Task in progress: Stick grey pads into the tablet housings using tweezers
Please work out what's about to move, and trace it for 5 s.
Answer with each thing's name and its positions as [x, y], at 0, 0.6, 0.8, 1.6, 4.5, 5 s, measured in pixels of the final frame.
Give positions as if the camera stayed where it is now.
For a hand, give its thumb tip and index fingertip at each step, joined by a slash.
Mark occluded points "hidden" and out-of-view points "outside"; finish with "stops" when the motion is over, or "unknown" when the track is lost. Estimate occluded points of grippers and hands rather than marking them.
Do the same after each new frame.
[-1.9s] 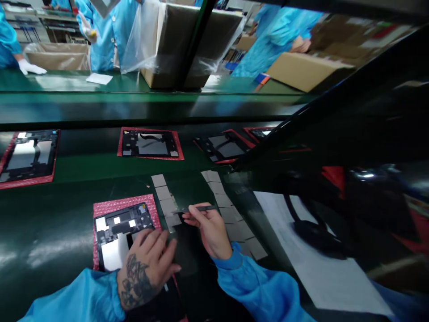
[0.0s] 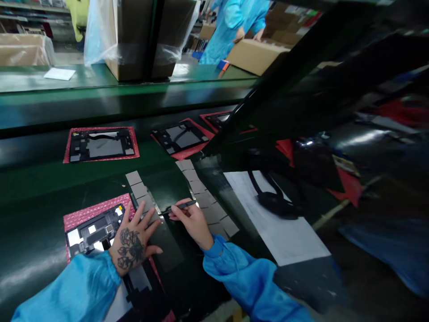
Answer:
black tweezers: [180, 207] [183, 216] [189, 203] [119, 223] hidden hidden
tablet housing on pink bubble wrap: [114, 264] [114, 264] [114, 264] [114, 264] [11, 169] outside
tablet housing on pink bubble wrap: [102, 144] [102, 144] [102, 144] [102, 144] [94, 203] [110, 276]
small grey pad: hidden [158, 217] [164, 205] [101, 234] hidden hidden
left hand: [166, 252]/[161, 222] [165, 251]/[161, 222] [167, 258]/[164, 228] [87, 254]/[92, 239] [2, 167]/[8, 170] [92, 312]/[98, 281]
right hand: [172, 207]/[175, 208] [175, 214]/[178, 213] [179, 202]/[184, 201] [107, 225]/[119, 222] [107, 219]/[124, 219] unknown

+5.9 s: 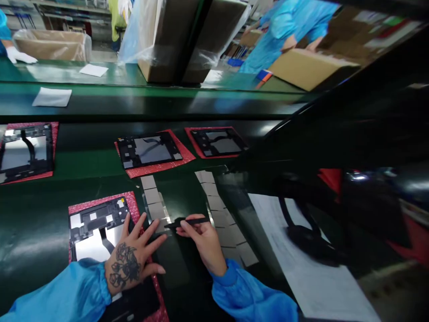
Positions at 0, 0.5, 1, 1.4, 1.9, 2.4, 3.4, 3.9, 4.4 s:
black tweezers: [188, 223] [187, 226] [191, 214] [136, 210] [135, 212] [135, 212] [180, 224] [158, 205] [119, 214]
small grey pad: hidden [163, 229] [168, 214] [110, 223] [110, 224] [109, 221] [109, 221] [109, 221] hidden
small grey pad: hidden hidden hidden hidden hidden hidden [156, 228] [130, 210] [93, 223]
left hand: [165, 273]/[164, 237] [167, 270]/[165, 238] [167, 276]/[165, 245] [110, 250]/[117, 247] [112, 250]/[118, 243] [112, 250]/[117, 242] [161, 263]/[162, 236] [130, 260]/[137, 242] [90, 242]/[95, 228]
right hand: [182, 223]/[184, 221] [177, 225]/[184, 225] [183, 210]/[189, 211] [124, 211]/[134, 210] [124, 212]/[133, 213] [123, 212]/[132, 212] [171, 224]/[176, 224] [148, 204]/[156, 205] [108, 213]/[118, 213]

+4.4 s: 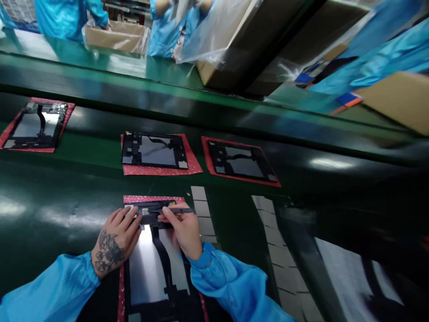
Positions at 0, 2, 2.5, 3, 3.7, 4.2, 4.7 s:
black tweezers: [173, 211] hidden hidden hidden [261, 316] [225, 301] [236, 275]
tablet housing on pink bubble wrap: [160, 262] [108, 260] [67, 145] [63, 127] stops
tablet housing on pink bubble wrap: [155, 151] [129, 148] [149, 149] [163, 170] [168, 252] [165, 259] [159, 256]
small grey pad: [145, 212] [103, 196] hidden hidden hidden hidden hidden
left hand: [139, 229]/[143, 217] [94, 227]/[97, 216] [58, 131]/[60, 125] [86, 146]/[87, 152] [159, 274]/[151, 249] [126, 250]/[130, 237] [141, 251]/[135, 231]
right hand: [164, 207]/[168, 209] [157, 150]/[170, 154] [165, 144]/[171, 145] [189, 173]/[204, 181] [236, 301]/[228, 303] [201, 306]/[192, 293] unknown

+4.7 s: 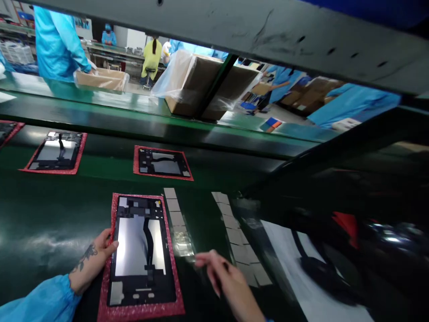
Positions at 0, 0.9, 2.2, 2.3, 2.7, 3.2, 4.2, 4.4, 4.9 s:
black tweezers: [201, 255] [212, 224] [173, 209] [171, 210] [172, 211] [171, 211] [208, 223] [205, 222] [205, 207]
tablet housing on pink bubble wrap: [142, 250] [145, 241] stops
small grey pad: hidden [188, 223] [149, 210] [148, 210] [149, 212] [149, 212] [149, 206] stops
small grey pad: hidden hidden hidden hidden hidden hidden [185, 218] [185, 218] [181, 202]
left hand: [125, 242]/[121, 232] [186, 253]/[190, 232] [146, 233]/[149, 233] [147, 232]/[149, 231] [147, 234]/[151, 232] [148, 235]/[151, 232] [185, 257]/[184, 231] [183, 255]/[184, 230] [181, 250]/[183, 225]

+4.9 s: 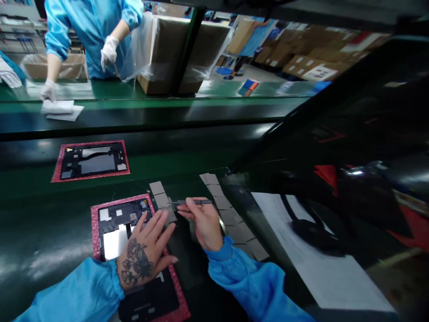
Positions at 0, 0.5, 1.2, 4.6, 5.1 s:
black tweezers: [191, 202] [140, 207] [142, 209] [197, 269] [196, 306]
tablet housing on pink bubble wrap: [93, 160] [93, 160] [93, 160] [16, 188] [123, 291]
small grey pad: [166, 202] [118, 216] [121, 216] hidden hidden
left hand: [173, 257]/[171, 227] [113, 228]/[116, 215] [115, 228]/[120, 216] outside [105, 239]/[104, 224]
right hand: [184, 200]/[188, 202] [133, 204]/[138, 207] [134, 205]/[140, 208] [194, 255]/[179, 258] [188, 306]/[163, 300]

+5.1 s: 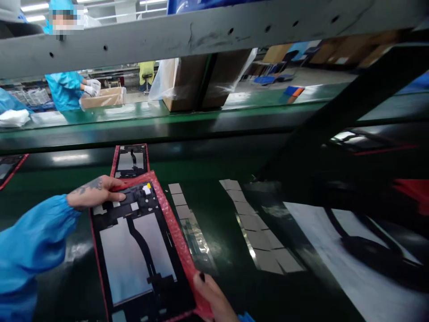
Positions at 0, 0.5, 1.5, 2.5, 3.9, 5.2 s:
black tweezers: [202, 277] [237, 258] [208, 216] [172, 212] [213, 207] [158, 206]
tablet housing on pink bubble wrap: [142, 255] [157, 261] [153, 249] stops
small grey pad: hidden hidden [187, 219] [151, 219] hidden hidden
small grey pad: hidden hidden hidden hidden [186, 212] [140, 216]
left hand: [132, 201]/[131, 198] [145, 210]/[145, 209] [193, 250]/[190, 228] [149, 241]/[155, 238] [178, 239]/[180, 224] [133, 229]/[137, 223]
right hand: [193, 270]/[175, 273] [248, 233]/[218, 249] [199, 213]/[206, 218] [163, 209]/[169, 213] [208, 203]/[214, 208] [152, 203]/[157, 207]

